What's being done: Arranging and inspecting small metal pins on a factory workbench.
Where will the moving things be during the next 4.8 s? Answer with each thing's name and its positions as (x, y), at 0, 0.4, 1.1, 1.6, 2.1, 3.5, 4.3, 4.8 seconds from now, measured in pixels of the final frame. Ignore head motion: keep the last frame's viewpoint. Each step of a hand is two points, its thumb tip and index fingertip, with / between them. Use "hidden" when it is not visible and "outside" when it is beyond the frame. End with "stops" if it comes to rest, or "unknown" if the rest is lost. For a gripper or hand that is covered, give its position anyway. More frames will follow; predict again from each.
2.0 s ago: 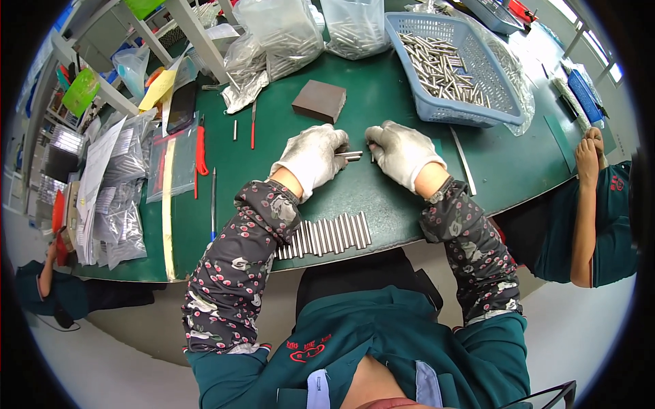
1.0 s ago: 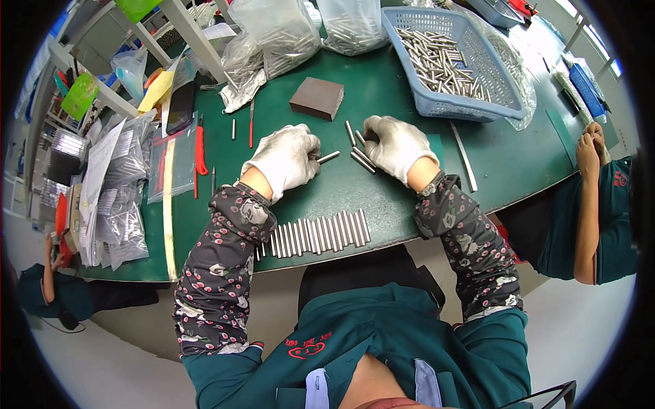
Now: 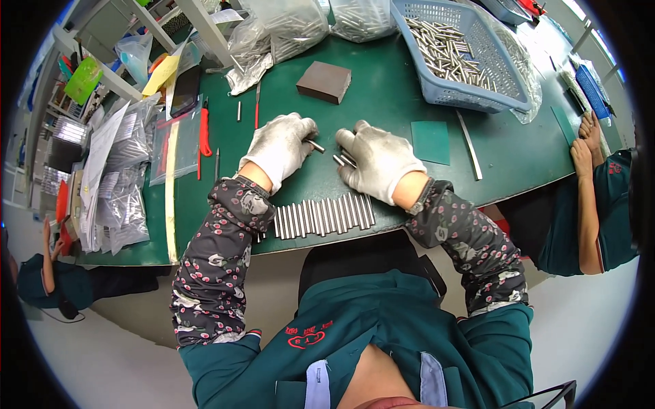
green square sheet: (431, 142) (431, 142) (431, 142) (431, 142) (431, 142) (421, 133) (386, 107) (386, 107)
row of metal pins: (319, 217) (319, 217) (339, 214) (330, 215) (292, 220) stops
small bunch of metal pins: (346, 161) (402, 173) (398, 214) hidden hidden hidden hidden hidden
left hand: (308, 148)/(311, 136) (356, 162)/(364, 153) (345, 239)/(346, 178) (346, 231)/(346, 184) (285, 242)/(281, 196) (355, 259)/(368, 215) (365, 266)/(375, 223) (364, 265)/(378, 222)
right hand: (347, 166)/(353, 149) (402, 171)/(406, 162) (385, 235)/(380, 174) (380, 222)/(372, 181) (342, 227)/(332, 191) (393, 178)/(407, 159) (431, 99)/(440, 79) (436, 93)/(443, 81)

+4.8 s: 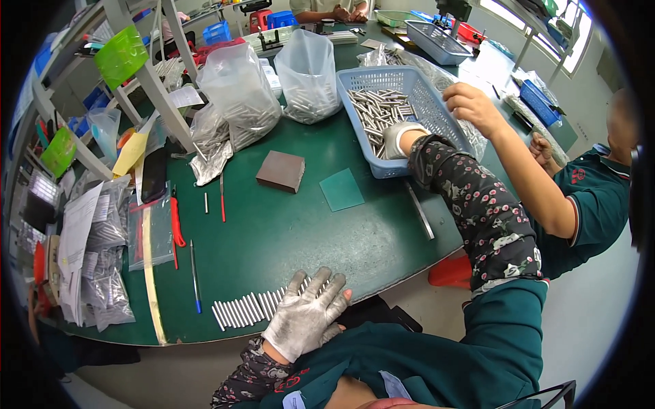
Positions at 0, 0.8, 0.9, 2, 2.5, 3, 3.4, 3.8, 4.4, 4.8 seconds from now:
handful of metal pins: hidden (415, 116) (412, 121) (353, 234) (356, 237) (360, 232) (360, 226) (365, 223) (360, 228) (361, 228)
left hand: (340, 331)/(346, 293) (339, 322)/(345, 288) (338, 323)/(346, 287) (337, 260)/(332, 225) (330, 258)/(339, 235) (327, 244)/(336, 224) (327, 232)/(332, 214) (343, 229)/(332, 216) (345, 230)/(335, 217) (350, 237)/(336, 218)
right hand: (386, 160)/(392, 146) (397, 116)/(395, 113) (391, 129)/(389, 126) (373, 258)/(375, 236) (365, 263)/(370, 256) (359, 268)/(368, 260) (376, 254)/(374, 253) (380, 234)/(384, 222) (377, 224)/(376, 218) (381, 225)/(378, 219)

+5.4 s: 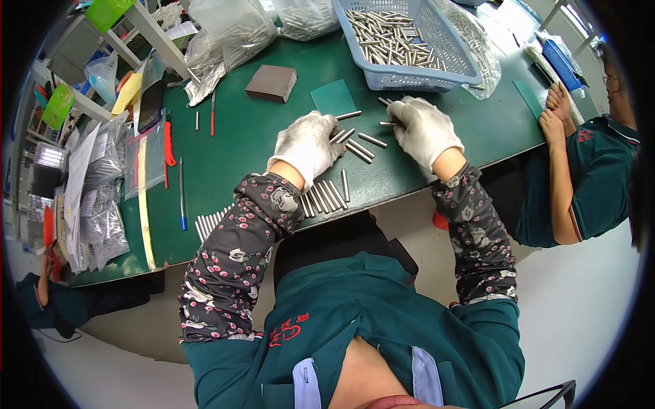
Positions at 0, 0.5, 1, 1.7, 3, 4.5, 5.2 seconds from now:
handful of metal pins: (357, 144) (355, 143) (361, 142) (362, 155) (355, 177) (354, 184) (354, 184)
left hand: (341, 150)/(330, 132) (341, 147)/(330, 133) (341, 145)/(331, 133) (346, 145)/(340, 130) (332, 151)/(338, 138) (319, 162)/(328, 144) (359, 135)/(352, 127)
right hand: (395, 126)/(393, 120) (366, 145)/(374, 135) (390, 143)/(383, 137) (377, 157)/(366, 153) (372, 166)/(378, 163) (391, 154)/(389, 139) (388, 136)/(393, 135)

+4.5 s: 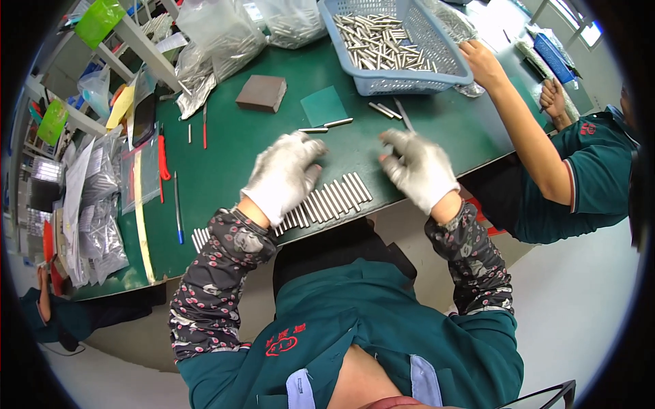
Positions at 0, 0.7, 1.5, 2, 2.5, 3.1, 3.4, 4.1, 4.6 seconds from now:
row of metal pins: (294, 215) (294, 215) (299, 212) (296, 213) (300, 212) (292, 213) (290, 209) (279, 218) (279, 218)
left hand: (313, 170)/(321, 151) (353, 141)/(345, 132) (340, 216)/(329, 159) (358, 215)/(345, 169) (330, 229)/(307, 175) (345, 214)/(334, 175) (337, 198)/(318, 158) (257, 149)/(262, 151) (256, 155)/(259, 155)
right hand: (386, 159)/(383, 144) (382, 141)/(388, 139) (371, 186)/(362, 165) (370, 208)/(354, 169) (377, 209)/(365, 167) (360, 211)/(351, 176) (358, 203)/(345, 168) (283, 118)/(276, 101) (278, 116)/(262, 85)

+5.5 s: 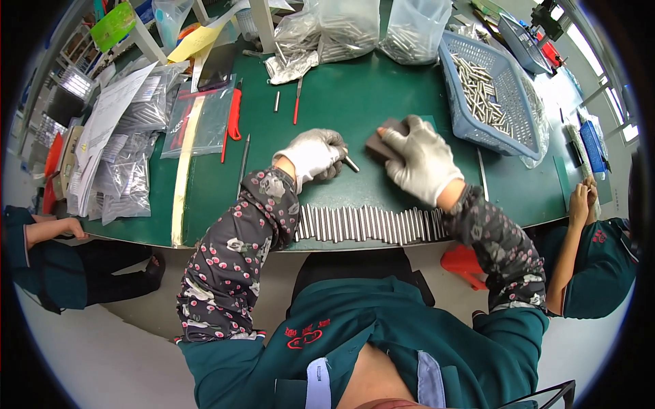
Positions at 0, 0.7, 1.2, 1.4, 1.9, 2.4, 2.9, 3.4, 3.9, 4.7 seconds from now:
brown sanding block: (389, 141) (395, 139) (395, 131) (394, 130) (388, 128) (376, 128) stops
single metal pin: (349, 163) (350, 166) (353, 160) (352, 161) (349, 161) (389, 183) (456, 206) hidden hidden hidden
left hand: (346, 153)/(344, 155) (344, 154)/(345, 157) (348, 154)/(342, 160) (348, 153)/(341, 162) (342, 158)/(340, 159) (389, 187)/(391, 175) (413, 241)/(416, 188) (413, 232)/(416, 194) (363, 239)/(368, 184) (386, 250)/(389, 195)
right hand: (389, 168)/(372, 140) (396, 163)/(384, 131) (391, 166)/(375, 136) (393, 165)/(376, 138) (387, 156)/(372, 129) (395, 198)/(388, 172) (461, 212)/(463, 206) (434, 234)/(438, 199) (440, 234)/(443, 201) (461, 237)/(471, 210)

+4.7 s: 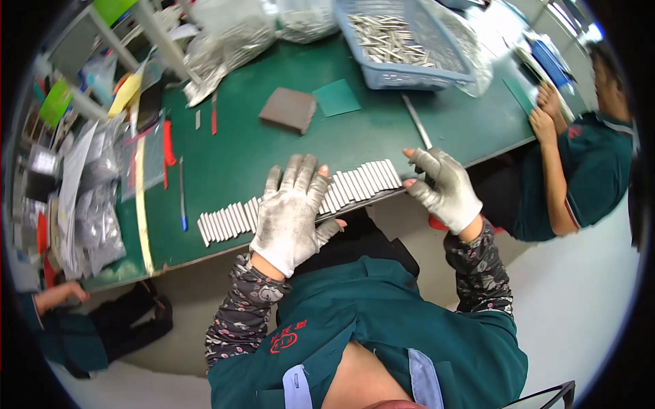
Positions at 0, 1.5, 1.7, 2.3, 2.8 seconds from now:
row of metal pins: (301, 202) (332, 191) stops
left hand: (338, 222)/(322, 167) (341, 223)/(326, 178) (339, 226)/(323, 182) (341, 216)/(336, 166) (348, 206)/(334, 166)
right hand: (411, 185)/(414, 154) (398, 88)/(389, 78) (387, 85)/(377, 76) (444, 158)/(438, 149) (458, 169)/(454, 162)

